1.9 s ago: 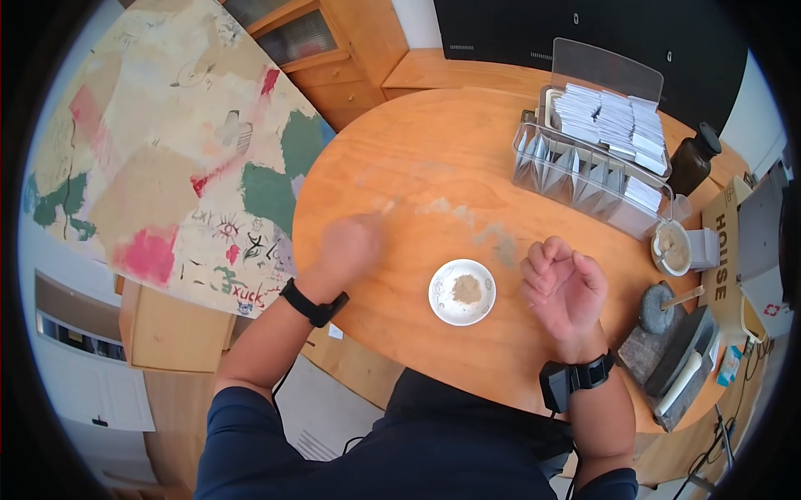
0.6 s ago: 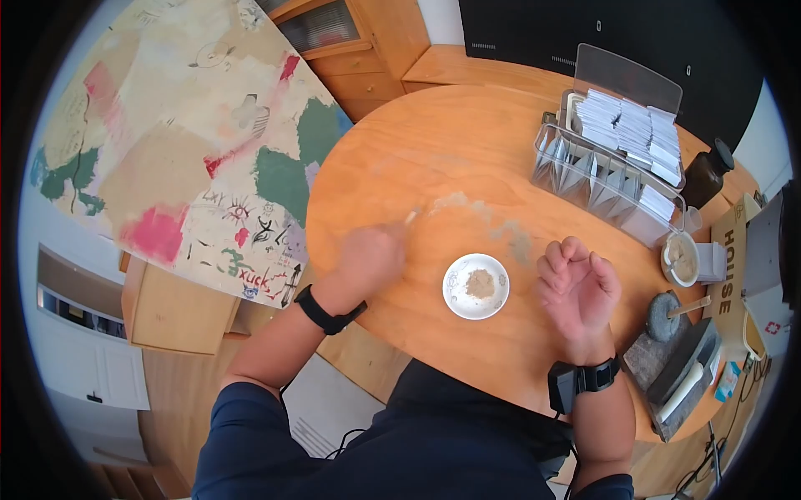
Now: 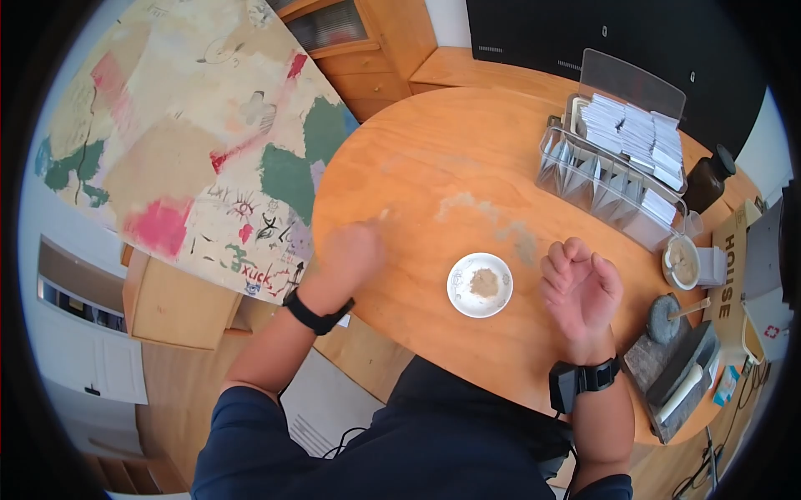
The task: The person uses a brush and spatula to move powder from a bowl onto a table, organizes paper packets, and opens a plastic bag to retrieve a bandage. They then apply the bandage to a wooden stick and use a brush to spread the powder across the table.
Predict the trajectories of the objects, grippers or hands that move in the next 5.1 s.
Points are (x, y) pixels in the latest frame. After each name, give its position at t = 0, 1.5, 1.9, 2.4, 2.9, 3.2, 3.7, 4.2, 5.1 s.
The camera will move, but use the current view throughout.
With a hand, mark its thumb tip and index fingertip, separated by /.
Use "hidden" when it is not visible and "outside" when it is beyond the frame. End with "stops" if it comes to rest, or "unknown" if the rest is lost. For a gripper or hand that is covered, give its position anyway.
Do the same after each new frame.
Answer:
small wooden-handled brush: (379, 220) (477, 205) (575, 264) (582, 276) (578, 260) (556, 282) (555, 257) (437, 197) (372, 227)
white bowl of powder: (479, 285) (479, 285) (483, 285) (463, 282) (469, 318) (502, 332) (516, 326) stops
left hand: (378, 239)/(373, 239) (481, 234)/(488, 236) (485, 309)/(485, 254) (463, 313)/(471, 250) (465, 346)/(482, 290) (498, 357)/(518, 308) (528, 312)/(526, 283) (424, 220)/(424, 220) (369, 238)/(364, 240)
right hand: (602, 256)/(576, 257) (479, 252)/(478, 255) (579, 296)/(584, 296) (588, 304)/(592, 305) (584, 277)/(589, 277) (572, 306)/(578, 304) (559, 297)/(562, 294) (544, 264)/(542, 259) (615, 239)/(609, 240)

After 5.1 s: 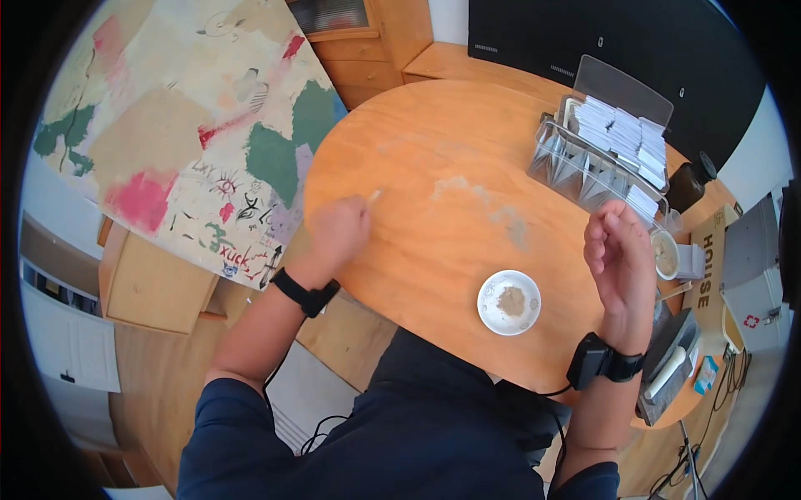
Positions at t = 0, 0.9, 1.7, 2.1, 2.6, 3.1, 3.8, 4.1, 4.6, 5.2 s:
small wooden-handled brush: (369, 201) (379, 232) (400, 222) (407, 217) (359, 160) (362, 149) (390, 161) (366, 139) (381, 139) (409, 150)
left hand: (365, 212)/(359, 214) (371, 246)/(364, 246) (392, 235)/(386, 234) (391, 223)/(386, 221) (355, 169)/(349, 171) (357, 160)/(352, 162) (376, 166)/(373, 165) (358, 141)/(355, 143) (371, 144)/(373, 146) (396, 142)/(402, 144)
right hand: (610, 214)/(605, 215) (615, 229)/(597, 221) (619, 230)/(601, 221) (620, 231)/(601, 221) (617, 230)/(598, 222) stops

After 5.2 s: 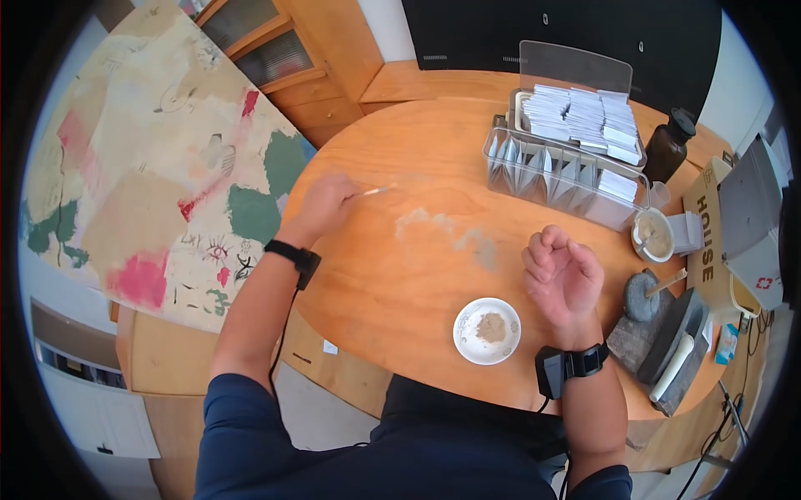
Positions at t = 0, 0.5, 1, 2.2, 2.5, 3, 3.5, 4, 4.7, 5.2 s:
small wooden-handled brush: (362, 195) (371, 196) (355, 210) (415, 146) (406, 175) (375, 163) (340, 191) (360, 195) (391, 177) (404, 177)
left hand: (347, 191)/(354, 190) (358, 193)/(363, 190) (345, 215)/(351, 210) (311, 111)/(314, 116) (308, 153)/(310, 160) (294, 156)/(297, 161) stops
right hand: (576, 242)/(553, 242) (576, 241)/(553, 240) (579, 237)/(556, 237) (427, 139)/(430, 142) (420, 167)/(423, 172) (394, 161)/(393, 163) (364, 184)/(361, 185) (389, 192)/(386, 194) (419, 177)/(416, 177) (428, 176)/(424, 176)

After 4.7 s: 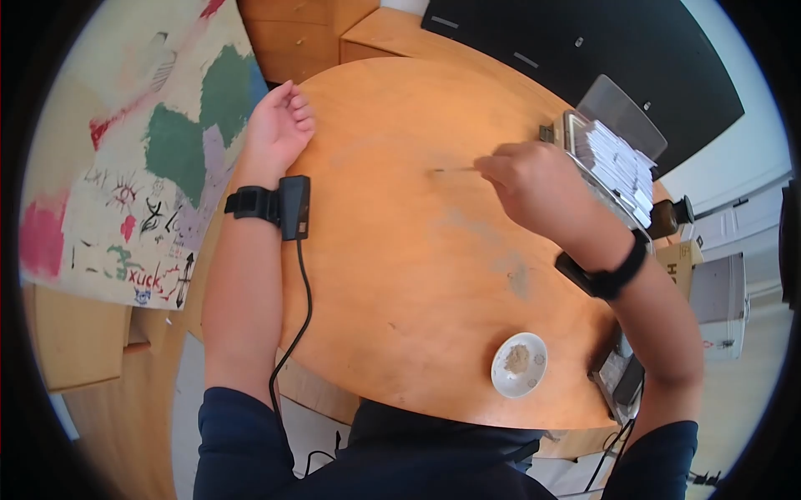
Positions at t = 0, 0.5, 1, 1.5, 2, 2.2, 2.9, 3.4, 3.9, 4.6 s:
small wooden-handled brush: (463, 170) (476, 175) (498, 203) (480, 142) (470, 213) (454, 258) (419, 300) (423, 297) (453, 298) (488, 277)
right hand: (508, 187)/(504, 186) (513, 188)/(507, 186) (528, 200)/(531, 204) (507, 153)/(507, 157) (508, 217)/(503, 218) (493, 254)/(491, 254) (460, 319)/(465, 311) (459, 324)/(465, 318) (487, 314)/(497, 312) (522, 295)/(528, 293)

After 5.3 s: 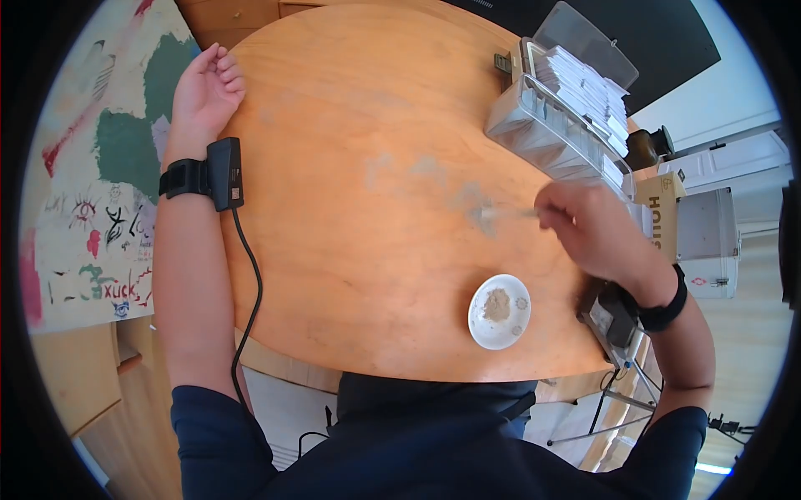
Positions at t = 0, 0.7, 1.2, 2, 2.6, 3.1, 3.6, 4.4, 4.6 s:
small wooden-handled brush: (516, 212) (476, 228) (460, 247) (451, 200) (469, 177) (433, 163) (403, 159) (466, 133) (469, 153)
right hand: (548, 214)/(549, 209) (515, 246)/(518, 246) (502, 257)/(507, 260) (497, 212)/(496, 214) (520, 185)/(501, 169) (490, 182)/(470, 170) (467, 174)/(436, 154) (511, 143)/(499, 136) (511, 160)/(500, 154)

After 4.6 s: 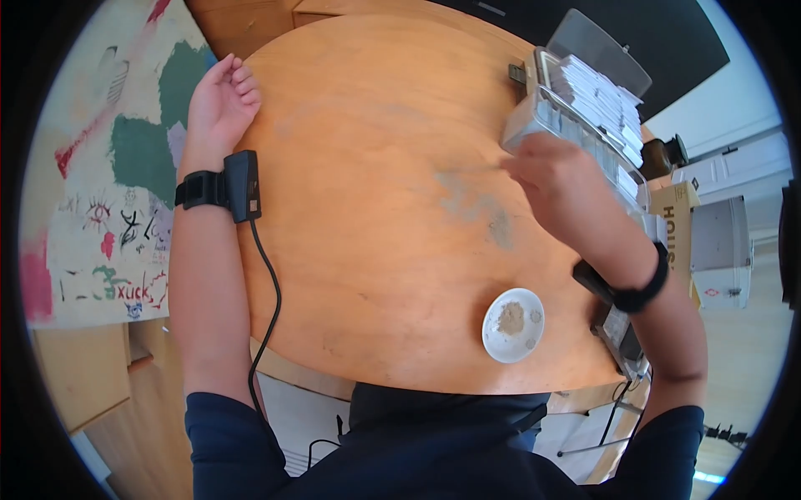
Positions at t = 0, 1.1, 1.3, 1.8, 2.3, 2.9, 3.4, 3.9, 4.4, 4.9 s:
small wooden-handled brush: (484, 167) (524, 179) (533, 172) (543, 199) (544, 210) (514, 182) (496, 174) (491, 127) (459, 136) (487, 161)
right hand: (526, 174)/(515, 169) (554, 199)/(556, 204) (561, 193)/(563, 199) (575, 220)/(574, 226) (577, 222)/(578, 228) (551, 197)/(548, 202) (538, 178)/(539, 185) (528, 156)/(525, 156) (506, 155)/(502, 154) (537, 185)/(536, 185)

